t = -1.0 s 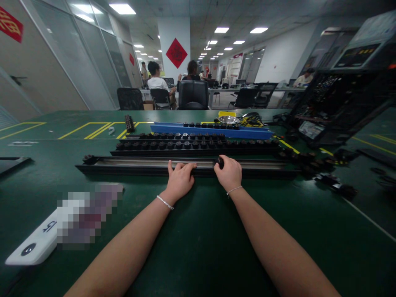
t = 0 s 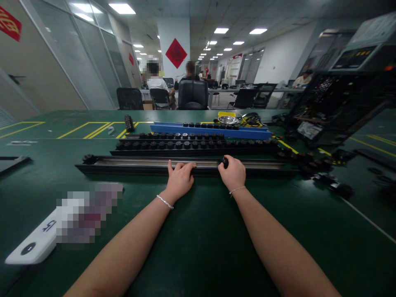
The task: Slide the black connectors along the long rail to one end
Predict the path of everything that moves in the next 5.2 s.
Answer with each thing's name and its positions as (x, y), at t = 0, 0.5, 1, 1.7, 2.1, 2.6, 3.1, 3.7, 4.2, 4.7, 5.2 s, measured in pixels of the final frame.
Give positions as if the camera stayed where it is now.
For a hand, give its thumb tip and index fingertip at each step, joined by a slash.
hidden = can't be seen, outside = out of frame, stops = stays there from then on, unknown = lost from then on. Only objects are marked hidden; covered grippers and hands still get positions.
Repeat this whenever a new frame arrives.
black connector: (225, 162) (228, 162) (232, 162) (236, 163) (237, 163) (243, 162) (247, 162) (254, 162) (260, 163) (263, 162) (268, 162)
right hand: (223, 163)/(224, 157) (225, 163)/(226, 157) (229, 163)/(231, 157) (232, 164)/(234, 157) (233, 164)/(236, 157) (239, 164)/(241, 158) (243, 165)/(245, 159) (251, 165)/(252, 159) (256, 165)/(258, 159) (259, 165)/(262, 158) (264, 166)/(268, 158)

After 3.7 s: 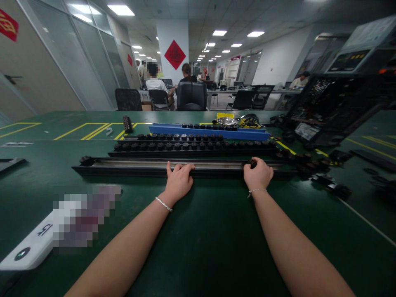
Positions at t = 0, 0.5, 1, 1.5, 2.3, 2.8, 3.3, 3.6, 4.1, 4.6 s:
black connector: (253, 163) (259, 164) (262, 164) (267, 163) (277, 164) (280, 165) (284, 165) (287, 165) (291, 165) (302, 166)
right hand: (249, 166)/(251, 160) (254, 166)/(257, 160) (258, 166)/(260, 159) (263, 167)/(266, 159) (273, 167)/(278, 160) (275, 167)/(281, 160) (279, 167)/(285, 161) (281, 167)/(287, 161) (285, 166)/(292, 161) (296, 167)/(301, 162)

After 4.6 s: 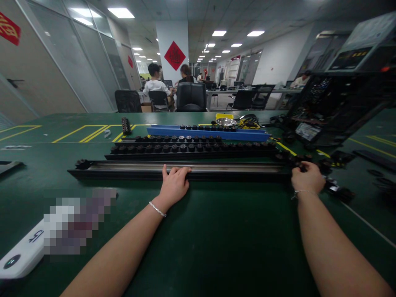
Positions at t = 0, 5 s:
black connector: (82, 164) (100, 162)
left hand: (186, 180)/(192, 171) (110, 163)/(102, 170)
right hand: (296, 169)/(301, 163) (256, 167)/(251, 161)

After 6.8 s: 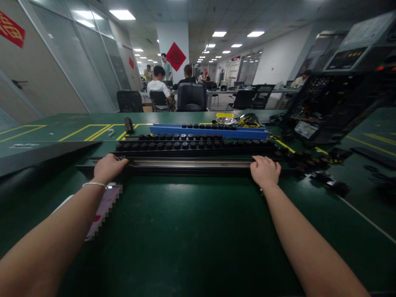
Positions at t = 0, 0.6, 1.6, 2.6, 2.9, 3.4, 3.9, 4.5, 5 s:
black connector: (120, 159) (125, 159) (134, 158) (142, 158) (145, 159) (150, 159) (153, 159) (156, 159) (161, 159)

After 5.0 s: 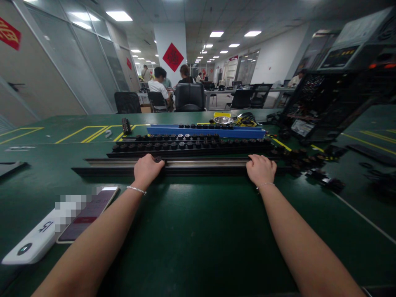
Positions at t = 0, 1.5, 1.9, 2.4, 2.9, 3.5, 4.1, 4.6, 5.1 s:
black connector: (158, 159) (170, 160) (173, 160) (177, 160) (180, 160) (185, 160) (190, 161) (193, 161) (197, 161)
left hand: (162, 161)/(155, 162) (174, 161)/(166, 163) (177, 161)/(169, 163) (181, 161)/(173, 163) (185, 162)/(177, 163) (189, 163)/(181, 164) (190, 165)/(186, 163) (191, 166)/(189, 162) (193, 168)/(192, 163)

